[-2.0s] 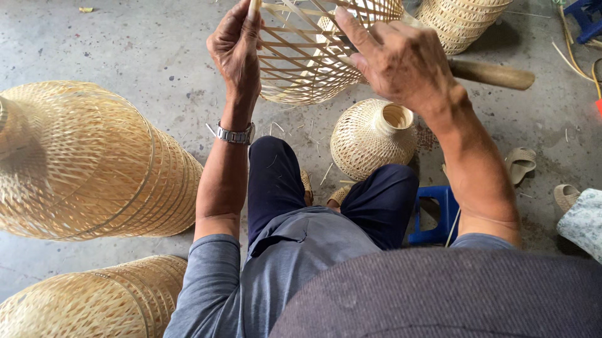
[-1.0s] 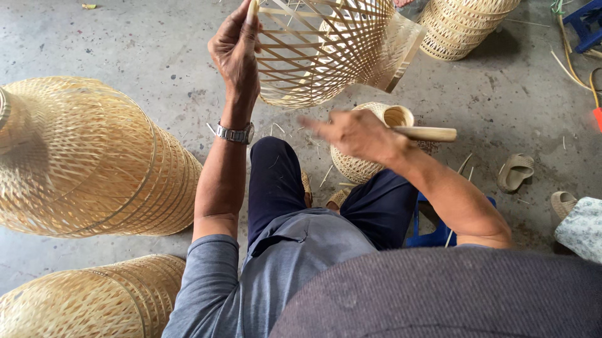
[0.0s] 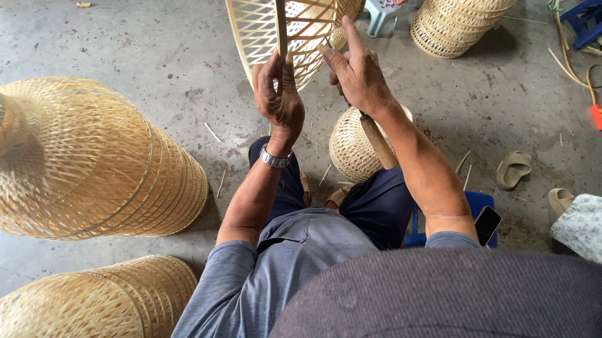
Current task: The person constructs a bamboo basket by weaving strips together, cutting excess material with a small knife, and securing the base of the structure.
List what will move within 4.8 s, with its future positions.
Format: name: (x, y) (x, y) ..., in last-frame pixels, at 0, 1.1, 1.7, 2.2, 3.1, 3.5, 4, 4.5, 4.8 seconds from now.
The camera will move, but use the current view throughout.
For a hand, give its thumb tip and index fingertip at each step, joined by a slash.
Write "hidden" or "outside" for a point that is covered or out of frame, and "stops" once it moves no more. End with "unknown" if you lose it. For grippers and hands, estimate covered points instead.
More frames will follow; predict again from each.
flared woven bamboo basket: (293, 28) (279, 34) (271, 39) (294, 37) (341, 51) (357, 57) (360, 65) (358, 65) (369, 71)
small knife with wooden handle: (365, 117) (354, 123) (348, 122) (386, 143) (426, 105) (430, 116) (431, 112) (418, 129) (417, 144)
left hand: (289, 63)/(278, 50) (287, 75)/(274, 64) (292, 80)/(279, 71) (236, 67)/(233, 54) (250, 73)/(248, 56) (267, 75)/(269, 54) (272, 85)/(276, 70) (270, 68)/(277, 62) (284, 83)/(292, 77)
right hand: (326, 52)/(347, 16) (322, 58)/(335, 27) (326, 56)/(326, 34) (371, 84)/(370, 72) (411, 61)/(414, 67) (420, 79)/(427, 90) (416, 88)/(420, 93) (400, 113)/(409, 122) (419, 104)/(420, 118)

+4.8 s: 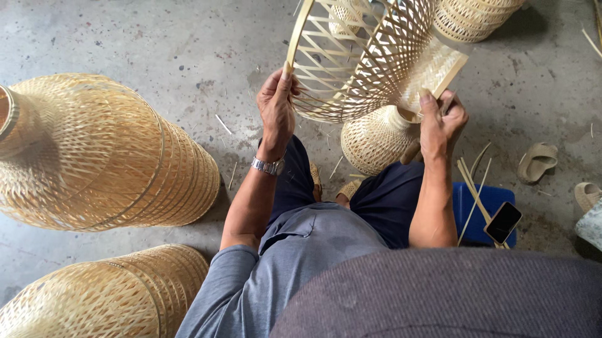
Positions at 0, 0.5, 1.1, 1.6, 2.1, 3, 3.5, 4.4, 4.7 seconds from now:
flared woven bamboo basket: (372, 58) (371, 56) (374, 65) (374, 71) (371, 72) (374, 84) (379, 81) (406, 75) (433, 85)
small knife with wooden handle: (423, 134) (426, 132) (421, 146) (426, 150) (427, 146) (436, 138) (435, 140) (400, 157) hidden
left hand: (284, 74)/(292, 67) (292, 65)/(297, 52) (298, 46)/(291, 23) (255, 31)/(254, 19) (289, 49)/(300, 61) (304, 121)/(311, 119) (305, 118)/(315, 112) (304, 84)/(303, 69) (298, 84)/(304, 73)
right hand: (426, 92)/(426, 107) (415, 107)/(418, 121) (418, 118)/(418, 123) (420, 124)/(420, 130) (413, 126)/(416, 131) (438, 108)/(435, 104) (437, 114)/(435, 118) (445, 117)/(438, 113) (441, 113)/(435, 111)

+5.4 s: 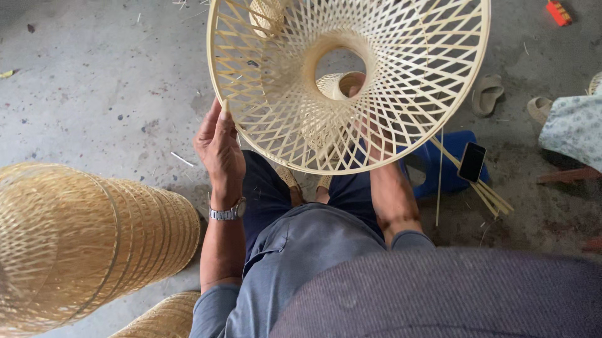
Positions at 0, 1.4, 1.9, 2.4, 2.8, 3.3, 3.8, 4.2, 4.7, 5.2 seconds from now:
flared woven bamboo basket: (346, 68) (341, 50) (308, 68) (278, 63) (264, 57) (289, 51) (276, 44) (258, 43) (220, 52) (221, 53)
small knife with wooden handle: hidden hidden hidden (375, 81) (393, 73) (369, 173) (346, 174) (326, 144) (302, 113) (303, 109)
left hand: (226, 114)/(220, 96) (226, 115)/(220, 101) (221, 116)/(216, 102) (218, 110)/(213, 89) (172, 89)/(151, 65) (137, 72)/(125, 48) (136, 72)/(136, 50) (146, 76)/(146, 61) (134, 89)/(118, 71) (138, 94)/(123, 76)
right hand: (362, 74)/(360, 76) (377, 18)/(382, 27) (380, 3)/(388, 15) outside/(388, 11) (379, 16)/(385, 37) (383, 130)/(363, 138) (343, 143)/(322, 138) (283, 132)/(290, 90) (250, 93)/(252, 41) (248, 90)/(252, 36)

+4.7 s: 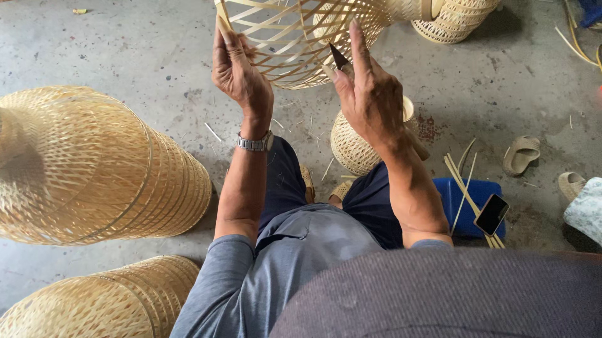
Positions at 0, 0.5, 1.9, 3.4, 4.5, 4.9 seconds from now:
flared woven bamboo basket: (315, 28) (315, 29) (303, 27) (274, 28) (305, 32) (336, 26)
small knife with wooden handle: (378, 101) (377, 99) (379, 98) (334, 78) (416, 73) (410, 48)
left hand: (231, 38)/(222, 18) (232, 44)/(224, 24) (224, 47)/(211, 28) (212, 62)/(194, 44) (217, 68)/(212, 52) (211, 55)/(220, 37)
right hand: (335, 70)/(362, 23) (332, 68)/(360, 19) (327, 70)/(350, 18) (319, 53)/(323, 26) (382, 9)/(397, 25) (390, 33)/(400, 53)

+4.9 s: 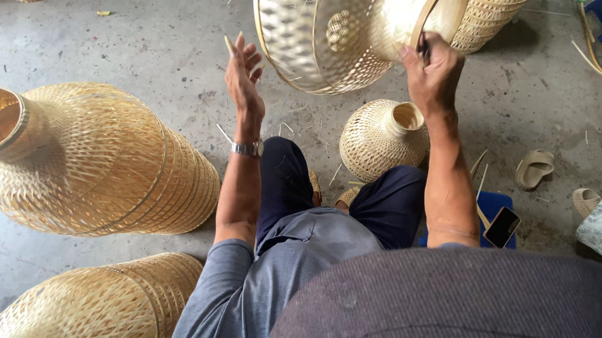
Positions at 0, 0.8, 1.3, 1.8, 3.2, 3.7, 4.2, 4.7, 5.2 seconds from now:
flared woven bamboo basket: (353, 33) (347, 50) (366, 57) (376, 55) (363, 88) (355, 92) (373, 79) (369, 72) (370, 68)
small knife with wooden handle: (423, 56) (407, 97) (437, 116) (470, 104) (456, 106) (447, 110) (442, 127) (438, 130) (423, 135)
left hand: (231, 56)/(241, 40) (261, 76)/(271, 69) (276, 75)/(288, 66) (273, 81)/(284, 77) (288, 102)/(337, 89) (281, 105)/(332, 92) (282, 84)/(291, 78) (285, 92)/(290, 81) (280, 74)/(287, 71)
right hand: (404, 42)/(414, 61) (391, 83)/(396, 91) (403, 92)/(412, 105) (433, 76)/(437, 91) (432, 97)/(440, 103) (423, 100)/(434, 106) (428, 107)/(436, 117) (420, 109)/(423, 112) (402, 125)/(415, 126)

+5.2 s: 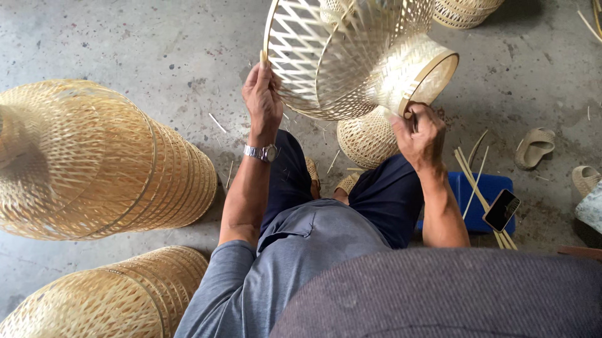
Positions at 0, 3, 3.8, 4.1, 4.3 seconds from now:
flared woven bamboo basket: (356, 54) hidden outside outside outside
small knife with wooden handle: (414, 124) hidden (286, 184) (282, 181) (281, 181)
right hand: (392, 114)/(406, 114) (281, 178)/(285, 187) (273, 177)/(275, 186) stops

